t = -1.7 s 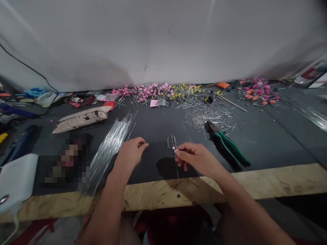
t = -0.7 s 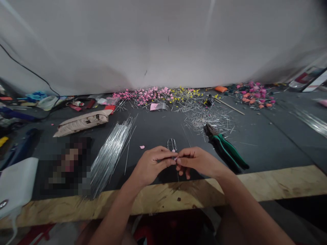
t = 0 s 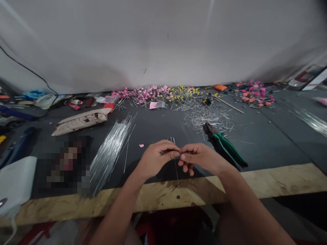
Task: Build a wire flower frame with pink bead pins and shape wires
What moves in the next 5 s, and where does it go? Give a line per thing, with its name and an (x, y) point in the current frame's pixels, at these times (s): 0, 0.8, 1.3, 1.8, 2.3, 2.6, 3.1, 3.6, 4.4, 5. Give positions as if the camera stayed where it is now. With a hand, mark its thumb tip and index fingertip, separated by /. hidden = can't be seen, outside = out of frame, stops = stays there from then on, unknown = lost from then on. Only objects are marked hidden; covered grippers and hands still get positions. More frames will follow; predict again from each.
wire flower frame with stem: (172, 141) (172, 141) (172, 141) (171, 144) (172, 142) (171, 142) (169, 141) (164, 144) (157, 145) (161, 146)
left hand: (178, 153)/(181, 152) (167, 136)/(167, 135) (166, 141)/(165, 143) (170, 143)/(169, 144) (172, 140)/(170, 141) (173, 141)/(171, 141) (169, 143)/(166, 144) (167, 147)/(164, 148) (167, 149)/(163, 149) (169, 149)/(166, 150)
right hand: (181, 157)/(179, 160) (182, 142)/(184, 142) (184, 141)/(182, 142) (180, 142)/(177, 141) (180, 142)/(180, 142) (179, 142)/(180, 141) (183, 140)/(183, 142) (181, 145)/(178, 143) (179, 154)/(180, 152) (178, 152)/(181, 151)

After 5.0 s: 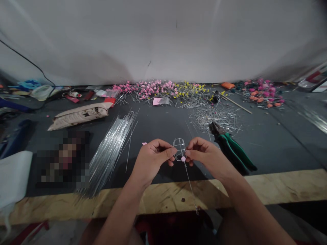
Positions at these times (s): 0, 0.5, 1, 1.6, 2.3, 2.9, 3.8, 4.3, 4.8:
wire flower frame with stem: (180, 151) (180, 150) (180, 151) (180, 150) (178, 148) (179, 148) (182, 143) (182, 143) (179, 145)
left hand: (177, 149)/(173, 150) (176, 148)/(172, 148) (177, 149)/(173, 150) (176, 148)/(172, 149) (174, 146)/(171, 147) (175, 146)/(170, 147) (171, 144)/(171, 140) (163, 141)/(162, 139) (143, 142)/(144, 143)
right hand: (185, 152)/(189, 151) (186, 150)/(187, 150) (185, 150)/(186, 155) (185, 149)/(186, 154) (186, 147)/(184, 153) (184, 150)/(184, 157) (186, 147)/(187, 153) (186, 146)/(187, 152) (182, 147)/(182, 153)

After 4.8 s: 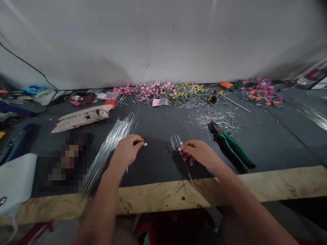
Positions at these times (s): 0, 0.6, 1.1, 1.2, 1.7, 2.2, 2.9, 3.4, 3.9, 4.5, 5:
small pink bead: (146, 144) (149, 146) (177, 155) (180, 155) (181, 150) hidden hidden (179, 147) (179, 148) (187, 140) (188, 140)
left hand: (143, 142)/(144, 144) (149, 144)/(150, 144) (177, 154)/(176, 152) (179, 154)/(179, 152) (183, 153)/(184, 146) (175, 151)/(179, 150) (171, 143)/(173, 143) (178, 147)/(182, 144) (176, 149)/(179, 150) (166, 143)/(171, 141) (167, 145)/(170, 143)
right hand: (181, 147)/(181, 152) (183, 150)/(184, 151) (183, 154)/(181, 152) (179, 157)/(178, 154) (182, 149)/(182, 151) (179, 148)/(180, 151) (186, 138)/(185, 137) (182, 148)/(181, 146) (181, 148)/(182, 147) (188, 141)/(187, 140) (188, 143)/(186, 140)

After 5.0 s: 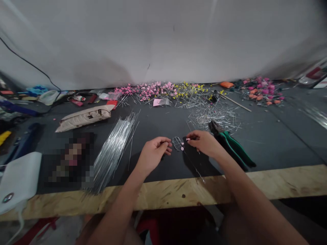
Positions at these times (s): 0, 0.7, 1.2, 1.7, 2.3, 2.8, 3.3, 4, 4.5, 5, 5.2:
wire flower frame with stem: (178, 145) (178, 145) (181, 145) (179, 146) (174, 143) (177, 138) stops
small pink bead: (182, 143) (182, 143) (185, 145) (183, 145) (178, 141) (182, 136) (184, 135) (186, 133) (186, 133) (186, 134) (184, 135)
left hand: (168, 143)/(171, 142) (170, 136)/(172, 137) (176, 136)/(178, 138) (173, 137)/(174, 137) (162, 135)/(162, 134) (171, 143)/(170, 139) (172, 142)/(173, 139) (171, 142)/(171, 141) (172, 143)/(172, 141) (171, 142)/(169, 140) (172, 143)/(171, 141)
right hand: (189, 141)/(187, 139) (188, 157)/(191, 152) (190, 162)/(189, 156) (191, 161)/(188, 154) (181, 152)/(181, 157) (182, 149)/(184, 154) (183, 149)/(184, 152) stops

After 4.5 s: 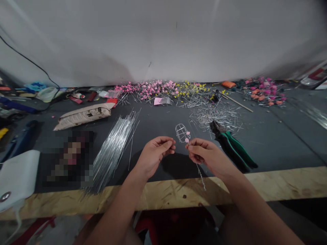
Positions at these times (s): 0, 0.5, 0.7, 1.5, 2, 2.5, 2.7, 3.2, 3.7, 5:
wire flower frame with stem: (182, 135) (182, 135) (180, 136) (181, 136) (179, 138) (178, 138) (178, 139) (177, 139) (177, 139) (173, 138)
small pink bead: (188, 133) (187, 134) (186, 135) (187, 135) (184, 138) (183, 139) (184, 139) (183, 139) (183, 139) (178, 138)
left hand: (173, 143)/(173, 141) (173, 142)/(170, 139) (174, 143)/(173, 141) (174, 142)/(174, 140) (176, 143)/(175, 141) (176, 143)/(173, 140) (175, 144)/(172, 140) (174, 145)/(172, 140) (174, 144)/(172, 140) (169, 133)/(168, 130)
right hand: (187, 147)/(189, 151) (186, 148)/(188, 151) (186, 149)/(188, 152) (186, 149)/(187, 152) (183, 152)/(185, 155) (182, 154)/(183, 156) (182, 155)/(183, 157) (182, 155)/(183, 157) (182, 156)/(182, 158) (176, 150)/(178, 155)

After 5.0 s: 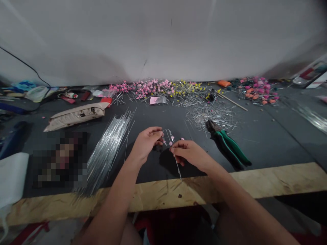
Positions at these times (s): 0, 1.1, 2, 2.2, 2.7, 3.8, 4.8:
small pink bead: (182, 139) (180, 145) hidden hidden (177, 153) hidden (185, 134)
short thin wire pin: hidden hidden (181, 152) (179, 148) (171, 153) hidden hidden
left hand: (164, 133)/(164, 130) (182, 152)/(183, 141) (177, 152)/(178, 153) (172, 150)/(173, 148) (174, 153)/(178, 149) (159, 141)/(163, 143) (153, 136)/(156, 138)
right hand: (171, 150)/(174, 155) (182, 143)/(180, 143) (185, 151)/(185, 154) (187, 148)/(187, 148) (180, 153)/(178, 154) (184, 135)/(184, 135) (184, 137)/(180, 135)

